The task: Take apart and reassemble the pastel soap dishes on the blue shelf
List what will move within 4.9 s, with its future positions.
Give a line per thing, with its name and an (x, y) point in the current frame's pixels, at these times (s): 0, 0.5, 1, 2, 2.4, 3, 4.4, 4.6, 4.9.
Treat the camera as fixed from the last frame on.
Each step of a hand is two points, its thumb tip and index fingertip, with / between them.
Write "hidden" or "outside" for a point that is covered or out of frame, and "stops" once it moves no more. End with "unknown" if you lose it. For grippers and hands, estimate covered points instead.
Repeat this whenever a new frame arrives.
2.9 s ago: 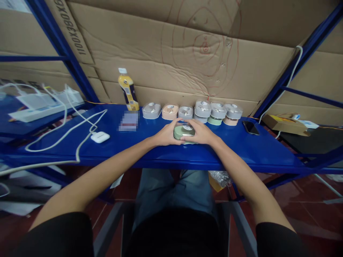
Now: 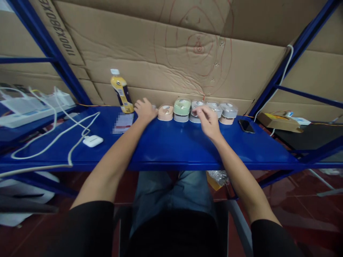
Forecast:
green soap dish: (182, 107) (182, 107) (182, 107) (182, 107) (182, 107) (182, 107) (182, 107) (180, 107) (171, 106)
grey soap dish: (151, 109) (146, 104) (167, 103) (183, 130) (169, 125) (183, 131) (167, 104) (165, 105) (155, 105)
peach soap dish: (166, 113) (166, 113) (166, 113) (166, 113) (166, 113) (166, 113) (168, 117) (165, 118) (155, 118)
grey soap dish: (181, 119) (181, 119) (181, 119) (181, 119) (181, 119) (181, 119) (181, 119) (179, 118) (171, 118)
grey soap dish: (197, 106) (197, 106) (197, 106) (197, 106) (197, 106) (197, 106) (197, 106) (196, 109) (188, 107)
grey soap dish: (195, 119) (195, 119) (195, 119) (195, 119) (195, 119) (195, 119) (195, 119) (195, 119) (187, 119)
grey soap dish: (214, 109) (214, 109) (214, 109) (214, 109) (214, 109) (214, 109) (214, 109) (212, 110) (204, 109)
green soap dish: (211, 121) (211, 121) (211, 121) (211, 121) (211, 121) (211, 121) (211, 121) (209, 121) (202, 120)
grey soap dish: (229, 111) (229, 111) (229, 111) (229, 111) (229, 111) (229, 111) hidden hidden (218, 110)
peach soap dish: (226, 121) (226, 121) (226, 121) (226, 121) (226, 121) (226, 121) hidden hidden (216, 121)
clear soap dish lid: hidden hidden hidden (199, 114) (198, 122) (184, 128) hidden hidden hidden
left hand: (159, 110)/(148, 101) (158, 107)/(141, 100) (167, 115)/(158, 95) (178, 136)/(181, 131) (166, 129)/(166, 128) (182, 142)/(180, 119) (170, 103)/(159, 99) (164, 104)/(157, 101) (154, 104)/(147, 102)

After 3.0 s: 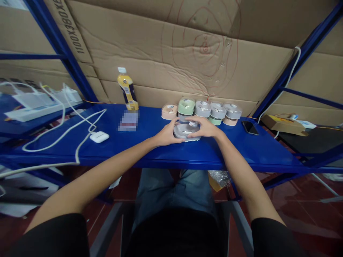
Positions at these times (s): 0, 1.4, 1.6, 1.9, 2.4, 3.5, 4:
green soap dish: (186, 106) (186, 106) (184, 106) (175, 105) (169, 105) stops
grey soap dish: (186, 130) (171, 103) (168, 105) (159, 104) (152, 104) stops
peach soap dish: (169, 111) (171, 116) (168, 117) (159, 116) (153, 116) stops
grey soap dish: (185, 117) (185, 117) (183, 117) (175, 117) (169, 116) stops
grey soap dish: (203, 109) (203, 109) (200, 108) (192, 107) (185, 106) stops
grey soap dish: (200, 119) (200, 119) (198, 119) (190, 118) (184, 117) stops
grey soap dish: (218, 111) (218, 111) (215, 111) (207, 109) (201, 109) stops
green soap dish: (215, 121) (215, 121) (212, 121) (205, 120) (199, 120) stops
grey soap dish: (233, 111) hidden hidden (221, 110) (214, 108) (185, 130) (186, 132)
peach soap dish: (230, 122) hidden hidden (219, 121) (211, 120) (214, 116) (214, 116)
clear soap dish lid: hidden hidden hidden hidden hidden (185, 129) (205, 123)
left hand: (185, 142)/(183, 119) (174, 103)/(163, 98) (168, 103)/(161, 100) (158, 103)/(151, 101) (152, 102)/(146, 99) (183, 141)/(183, 118) (184, 139)/(186, 132)

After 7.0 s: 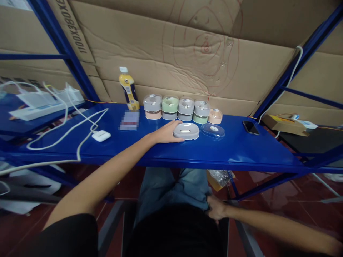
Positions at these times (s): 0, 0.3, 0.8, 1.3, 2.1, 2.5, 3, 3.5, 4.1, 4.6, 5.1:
grey soap dish: (186, 131) (185, 131) (183, 131) (182, 131) (181, 131) (184, 132) (233, 132) (227, 117) stops
peach soap dish: (215, 116) (215, 116) (215, 116) (215, 116) (215, 116) (215, 116) (215, 116) (215, 116) (215, 126) (187, 136) (183, 132)
clear soap dish lid: (213, 130) (213, 130) (210, 130) (187, 126) (183, 128) (185, 129) hidden hidden hidden hidden hidden
clear soap dish lid: hidden hidden hidden hidden hidden hidden hidden hidden hidden (187, 132) (197, 122)
right hand: (210, 220)/(208, 218) (215, 221)/(213, 220) (208, 140)/(210, 123) (188, 136)/(186, 119) (180, 138)/(178, 123) (185, 142)/(183, 123) (231, 137)/(239, 129) (223, 124)/(235, 116) (213, 127)/(219, 121) (183, 144)/(182, 123) (189, 129)/(191, 118)

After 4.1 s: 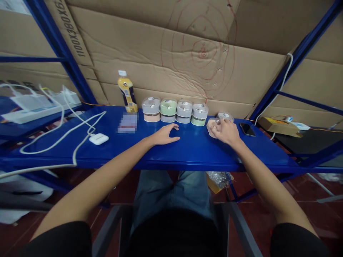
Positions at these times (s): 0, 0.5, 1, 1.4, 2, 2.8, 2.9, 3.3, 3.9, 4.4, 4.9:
grey soap dish: (200, 111) (200, 111) (200, 111) (200, 111) (200, 111) (200, 111) (200, 111) (200, 111) (200, 111) (199, 111) (206, 102)
peach soap dish: (213, 128) (186, 138) (181, 134) (171, 124) (183, 132) (178, 133) (178, 132) (178, 133) (213, 127) (212, 123) (212, 119)
clear soap dish lid: hidden (186, 134) (196, 124) (205, 131) (207, 124) (180, 131) (179, 130) (179, 132) hidden hidden hidden
left hand: (179, 138)/(180, 128) (180, 147)/(181, 123) (180, 142)/(183, 131) (171, 131)/(170, 128) (181, 140)/(179, 122) (181, 145)/(178, 125) (181, 145)/(178, 125) (180, 144)/(178, 126) (179, 138)/(180, 131) (179, 138)/(180, 132) (179, 138)/(179, 128)
right hand: (211, 128)/(216, 122) (182, 146)/(181, 125) (188, 131)/(189, 119) (198, 136)/(202, 126) (198, 127)/(202, 117) (175, 140)/(172, 124) (174, 140)/(172, 124) (175, 143)/(173, 125) (214, 134)/(218, 126) (202, 113)/(208, 110) (203, 106)/(213, 101)

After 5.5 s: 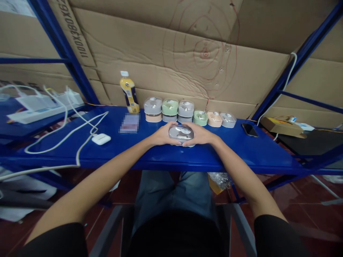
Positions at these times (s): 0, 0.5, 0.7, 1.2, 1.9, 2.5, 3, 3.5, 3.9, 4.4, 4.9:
grey soap dish: (181, 133) (182, 133) (181, 131) (169, 125) (180, 132) (191, 140) (229, 107) (230, 114) stops
green soap dish: (200, 118) (200, 118) (200, 118) (200, 118) (200, 118) (200, 118) (200, 118) (200, 118) (198, 125) (184, 136) (185, 133)
clear soap dish lid: (182, 131) (202, 126) (204, 126) (201, 131) (183, 129) (192, 137) hidden hidden hidden hidden hidden
clear soap dish lid: hidden hidden hidden hidden hidden hidden hidden hidden hidden (185, 133) (189, 126)
left hand: (179, 144)/(179, 124) (180, 141)/(181, 134) (178, 137)/(178, 134) (169, 129)/(167, 123) (181, 145)/(179, 121) (180, 147)/(181, 125) (181, 140)/(180, 127) (180, 140)/(181, 128) unknown
right hand: (181, 146)/(178, 125) (196, 133)/(198, 124) (199, 132)/(201, 124) (199, 138)/(199, 125) (179, 139)/(175, 124) (193, 153)/(189, 132) (224, 112)/(235, 105) (207, 115)/(212, 106) (194, 131)/(199, 123) (182, 141)/(184, 124) (188, 134)/(188, 121)

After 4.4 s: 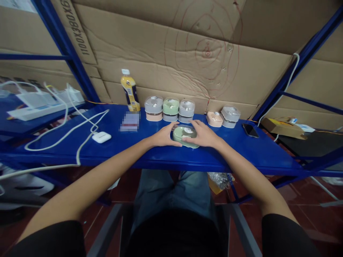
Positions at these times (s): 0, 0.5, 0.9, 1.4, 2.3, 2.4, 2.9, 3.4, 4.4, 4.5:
green soap dish: (185, 136) (185, 133) (182, 128) (169, 122) (186, 131) (186, 131) (185, 130) (185, 132) (199, 117) (197, 120)
clear soap dish lid: (186, 132) (190, 125) (203, 127) (205, 129) (188, 129) (187, 129) (187, 128) (186, 130) hidden hidden
left hand: (182, 147)/(181, 124) (184, 142)/(184, 122) (180, 135)/(180, 130) (168, 128)/(166, 126) (186, 142)/(183, 120) (185, 142)/(183, 120) (185, 139)/(182, 121) (183, 141)/(182, 123) (181, 135)/(180, 126) (181, 135)/(180, 126)
right hand: (183, 140)/(185, 123) (188, 134)/(188, 121) (202, 137)/(203, 123) (204, 138)/(203, 124) (184, 141)/(180, 123) (184, 141)/(180, 123) (184, 138)/(183, 121) (183, 139)/(182, 123) (196, 112)/(202, 110) (191, 109)/(198, 108)

